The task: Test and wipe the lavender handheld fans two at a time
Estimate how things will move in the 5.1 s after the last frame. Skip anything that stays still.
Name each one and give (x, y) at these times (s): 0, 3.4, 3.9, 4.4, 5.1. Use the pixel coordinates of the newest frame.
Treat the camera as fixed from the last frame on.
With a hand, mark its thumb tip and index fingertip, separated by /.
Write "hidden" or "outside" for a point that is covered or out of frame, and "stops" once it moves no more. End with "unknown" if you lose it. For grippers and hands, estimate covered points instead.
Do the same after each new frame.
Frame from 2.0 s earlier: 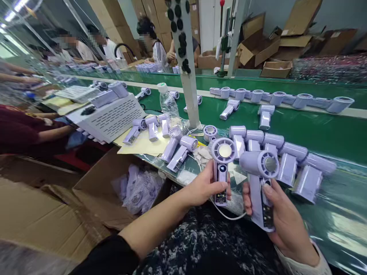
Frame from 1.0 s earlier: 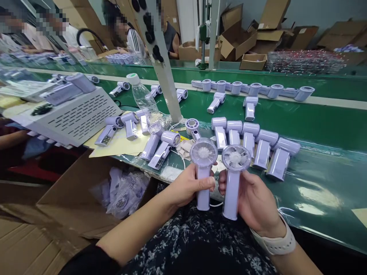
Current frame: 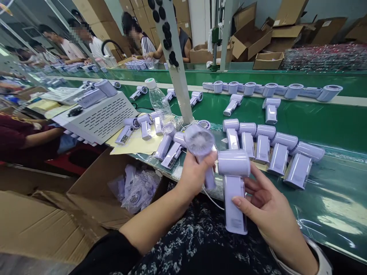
lavender handheld fan: (203, 153) outside outside stops
lavender handheld fan: (235, 186) outside hidden hidden hidden
lavender handheld fan: (271, 109) (271, 109) (300, 95) (262, 94) (215, 166)
lavender handheld fan: (233, 104) (233, 104) (233, 104) (242, 92) (202, 168)
white charging cable: (217, 205) (217, 205) (217, 205) (217, 205) (232, 211)
left hand: (217, 151)/(204, 145) (214, 168)/(216, 159) (208, 167)/(213, 165) (209, 173)/(214, 173) (193, 155)/(206, 166)
right hand: (230, 195)/(242, 161) outside (294, 113)/(298, 111) (250, 107)/(255, 107) (243, 165)/(240, 167)

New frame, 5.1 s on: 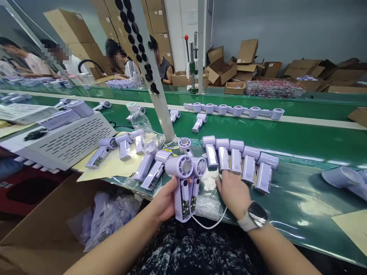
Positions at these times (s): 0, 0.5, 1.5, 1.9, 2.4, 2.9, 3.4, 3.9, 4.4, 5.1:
lavender handheld fan: (197, 182) (177, 166) (174, 164) (171, 165) (176, 166) (213, 175) (225, 181) (219, 180) (220, 185) (223, 188)
lavender handheld fan: (182, 186) (161, 174) (152, 175) (147, 178) (155, 181) (169, 170) (177, 179) (182, 179) (177, 183) (183, 188)
white charging cable: (213, 226) (203, 245) (194, 250) (193, 243) (195, 245) (203, 230) stops
left hand: (174, 174)/(187, 183) (154, 165)/(176, 169) (137, 165)/(172, 174) (132, 172)/(169, 178) (137, 179)/(178, 179) (172, 176)/(181, 172) (191, 199)/(193, 176) (193, 192)/(194, 173) (189, 198)/(190, 178) (194, 195)/(193, 185)
right hand: (222, 178)/(220, 181) (204, 196)/(207, 201) (187, 209)/(189, 223) (186, 201)/(191, 222) (193, 199)/(193, 218) (203, 197)/(205, 179) (220, 193)/(215, 185) (217, 191)/(213, 181) (216, 196)/(212, 189) (222, 192)/(215, 191)

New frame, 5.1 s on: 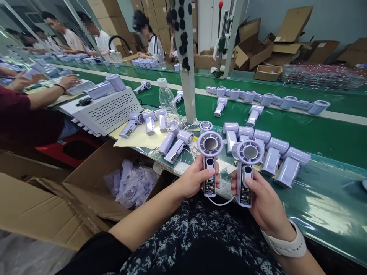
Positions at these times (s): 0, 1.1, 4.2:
lavender handheld fan: (246, 170) (257, 166) hidden
lavender handheld fan: (210, 160) (231, 156) (239, 160)
left hand: (218, 169)/(214, 163) (227, 153)/(224, 152) (254, 164)/(235, 126)
right hand: (244, 173)/(236, 172) (264, 160)/(252, 157) (256, 190)/(253, 146)

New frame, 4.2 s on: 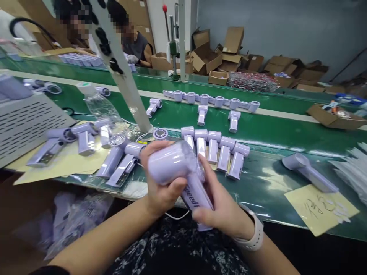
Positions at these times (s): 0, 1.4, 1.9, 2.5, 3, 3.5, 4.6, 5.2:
lavender handheld fan: (234, 120) (218, 112) (172, 135) (137, 183) (129, 152) (143, 149) (122, 154) (123, 151)
lavender handheld fan: (202, 115) (208, 115) (156, 148) (121, 184) (117, 163) (132, 158) (113, 166) (116, 164)
white charging cable: (178, 218) (178, 218) (178, 218) (193, 218) (182, 228) (177, 234) (172, 229) (163, 232)
left hand: (187, 182)/(168, 141) (166, 171)/(167, 168) (143, 154)/(166, 146) (124, 175)/(151, 184) (104, 165)/(149, 166) (120, 158)/(161, 163) (94, 167)/(148, 167) (98, 163)/(150, 167)
right hand: (197, 206)/(202, 153) (205, 122)/(208, 119) (172, 173)/(176, 152) (196, 171)/(198, 174) (172, 195)/(180, 201) (168, 188)/(171, 207) (164, 191)/(167, 206) (161, 189)/(160, 209)

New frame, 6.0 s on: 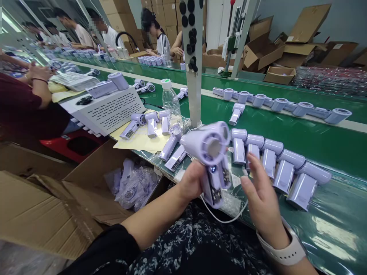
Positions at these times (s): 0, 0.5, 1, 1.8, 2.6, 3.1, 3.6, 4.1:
lavender handheld fan: (222, 157) (282, 173) (256, 175) (260, 183) (263, 181) (265, 190) (269, 192) (273, 196)
lavender handheld fan: (208, 160) (223, 160) (227, 167) (220, 167) (223, 165) (232, 174) (230, 175) (238, 179)
left hand: (203, 159)/(219, 160) (227, 168)/(226, 162) (236, 187)/(228, 171) (229, 179)/(224, 170) (233, 179)/(227, 169) (229, 172)/(226, 167) (240, 190)/(237, 177) (235, 187)/(229, 169)
right hand: (237, 177)/(238, 162) (267, 185)/(260, 174) (247, 185)/(243, 175) (258, 189)/(248, 185) (256, 186)/(249, 178) (275, 185)/(252, 178) (276, 183)/(256, 187) (283, 185)/(266, 180)

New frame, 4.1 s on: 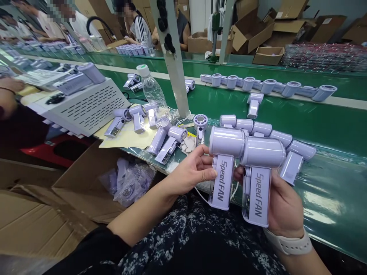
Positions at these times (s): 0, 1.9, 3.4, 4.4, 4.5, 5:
lavender handheld fan: (224, 164) (213, 165) hidden hidden hidden hidden
lavender handheld fan: (255, 104) (255, 104) hidden (208, 135) (208, 131) (204, 133)
lavender handheld fan: (200, 128) hidden (189, 124) (189, 138) (188, 137) (182, 139)
white charging cable: (205, 201) (205, 201) (205, 201) (211, 221) (208, 222) (205, 228)
left hand: (220, 173)/(217, 156) (210, 154)/(197, 120) (197, 133)/(198, 127) (163, 124)/(198, 140) (162, 124)/(198, 141) (155, 124)/(193, 143)
right hand: (268, 165)/(253, 162) (278, 183)/(278, 140) unknown

